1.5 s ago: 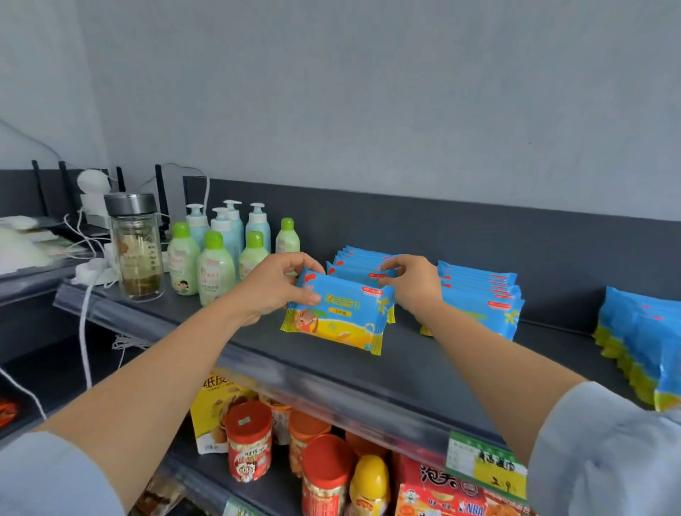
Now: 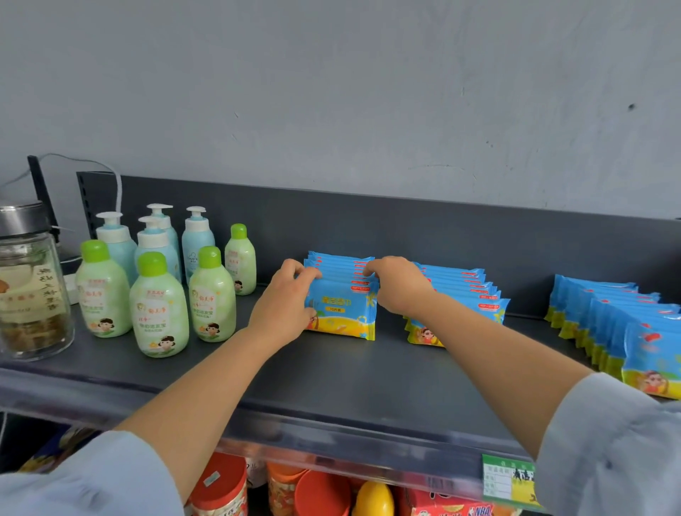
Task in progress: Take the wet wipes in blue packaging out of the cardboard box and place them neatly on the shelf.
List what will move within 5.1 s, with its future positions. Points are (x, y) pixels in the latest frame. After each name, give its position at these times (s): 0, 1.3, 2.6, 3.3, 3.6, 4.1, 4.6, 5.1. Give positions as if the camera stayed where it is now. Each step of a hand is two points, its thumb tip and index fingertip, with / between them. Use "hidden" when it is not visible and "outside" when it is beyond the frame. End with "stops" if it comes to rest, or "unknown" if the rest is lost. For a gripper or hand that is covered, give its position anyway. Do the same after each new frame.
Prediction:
blue and yellow wet wipes pack: (340, 309) (323, 295) stops
left hand: (315, 308)/(318, 270) outside outside outside outside outside outside outside
right hand: (384, 288)/(367, 273) outside outside outside outside outside outside outside

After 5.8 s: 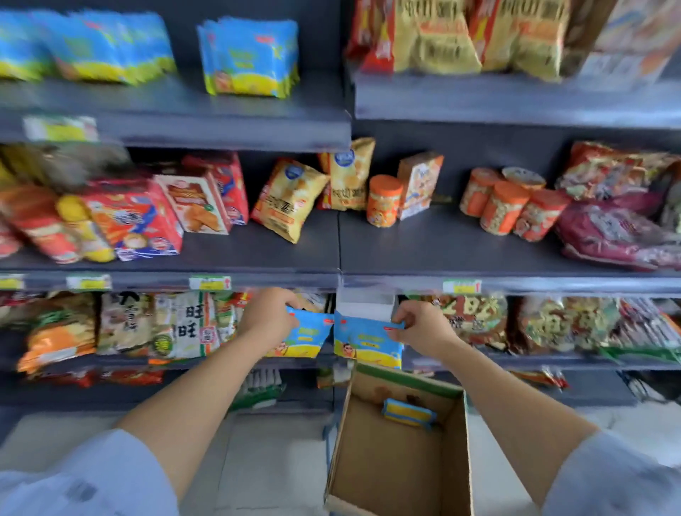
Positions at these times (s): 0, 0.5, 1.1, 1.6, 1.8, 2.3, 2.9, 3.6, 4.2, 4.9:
blue and yellow wet wipes pack: (299, 333) (111, 284) outside outside outside outside outside outside outside outside
blue and yellow wet wipes pack: (368, 342) (220, 269) outside outside (2, 25) (62, 46) (80, 52) (96, 59) (82, 51) (82, 51)
left hand: (294, 317)/(299, 306) (86, 261)/(97, 249) outside outside outside outside outside outside outside outside
right hand: (387, 334)/(397, 327) (262, 248)/(272, 242) (19, 89)/(32, 81) (13, 15)/(17, 3) (47, 14)/(51, 4) (87, 33)/(92, 26) (95, 31)/outside (104, 31)/(124, 14) outside outside/(0, 21)

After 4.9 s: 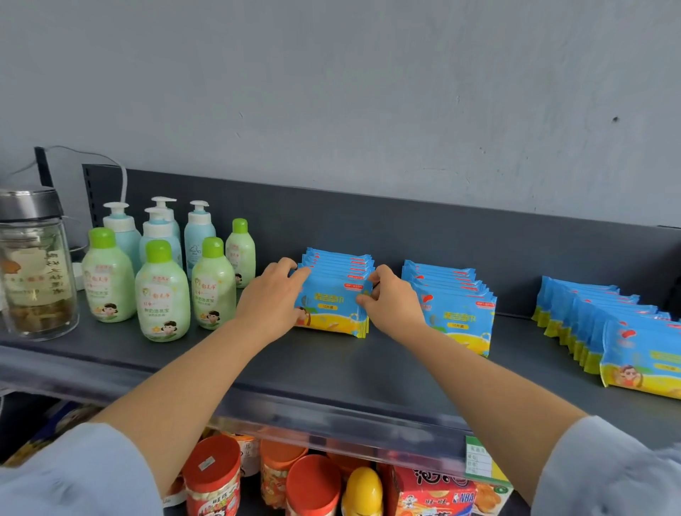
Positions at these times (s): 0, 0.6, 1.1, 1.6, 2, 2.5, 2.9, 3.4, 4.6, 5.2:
left hand: (306, 308)/(306, 261) (329, 309)/(328, 259) (480, 349)/(481, 308) outside outside outside outside outside outside outside
right hand: (359, 293)/(369, 281) (384, 303)/(391, 279) (570, 379)/(579, 346) outside outside outside outside outside outside outside

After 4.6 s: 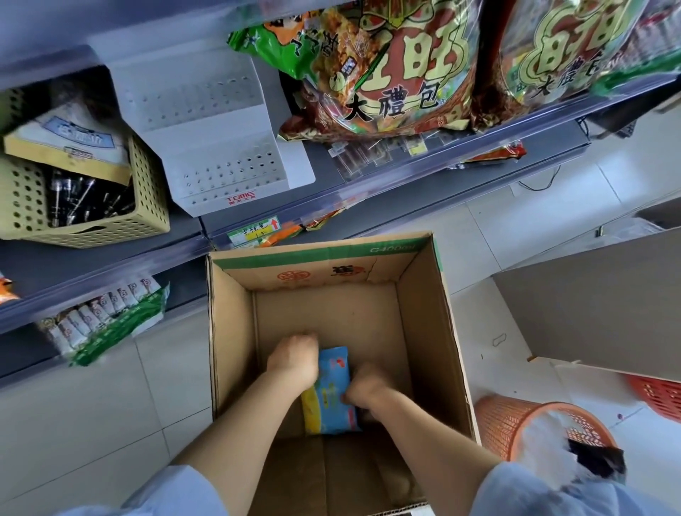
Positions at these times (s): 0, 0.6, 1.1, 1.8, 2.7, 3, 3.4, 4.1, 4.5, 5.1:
blue and yellow wet wipes pack: (329, 390) (332, 337) (276, 258) hidden hidden hidden hidden hidden hidden hidden
left hand: (309, 358)/(311, 339) (287, 313)/(293, 321) (93, 278)/(110, 245) unknown
right hand: (339, 398)/(346, 386) (347, 325)/(337, 304) (312, 222)/(318, 197) unknown

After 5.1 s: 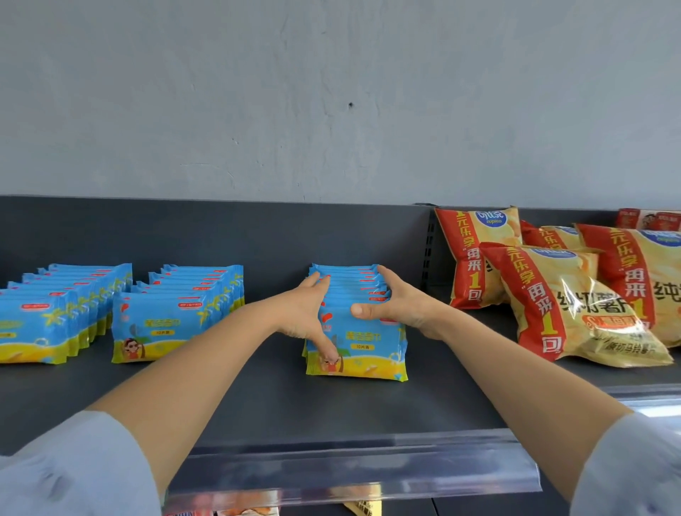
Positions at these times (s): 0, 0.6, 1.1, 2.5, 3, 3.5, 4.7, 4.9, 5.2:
left hand: (341, 357)/(329, 272) (320, 281)/(333, 286) (315, 270)/(325, 275) (333, 346)/(321, 284) (345, 357)/(344, 279) (346, 351)/(343, 280) (141, 327)/(154, 292) (149, 321)/(159, 289) (147, 335)/(123, 255)
right hand: (352, 311)/(373, 272) (380, 268)/(373, 280) (378, 267)/(372, 278) (366, 342)/(361, 287) (366, 350)/(363, 275) (368, 356)/(359, 279) (168, 341)/(183, 288) (176, 332)/(187, 286) (170, 341)/(211, 270)

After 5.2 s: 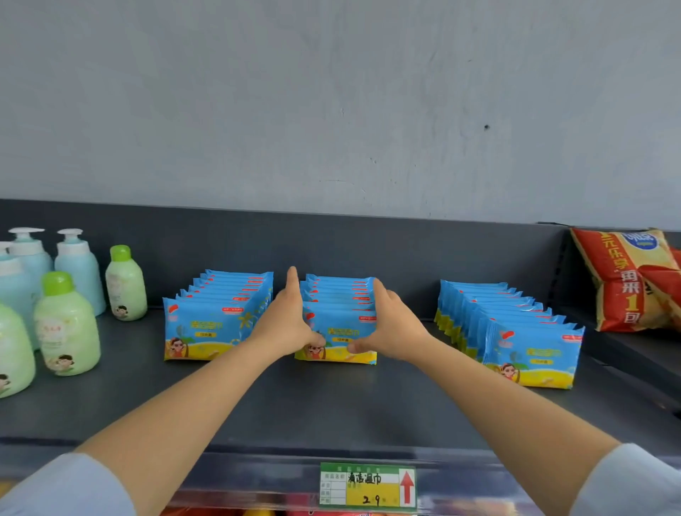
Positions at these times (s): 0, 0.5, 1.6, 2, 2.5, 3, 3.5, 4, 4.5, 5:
left hand: (326, 341)/(297, 265) (327, 350)/(323, 306) (316, 248)/(333, 279) (324, 348)/(327, 281) (327, 344)/(326, 279) (246, 339)/(243, 277) (263, 333)/(273, 285) (251, 335)/(262, 282) (192, 351)/(209, 285) (194, 343)/(177, 271)
right hand: (347, 348)/(370, 281) (348, 347)/(366, 296) (342, 329)/(367, 275) (353, 337)/(359, 278) (354, 338)/(356, 279) (304, 322)/(304, 271) (305, 324)/(313, 301) (305, 333)/(303, 274) (220, 341)/(236, 289) (221, 342)/(254, 290)

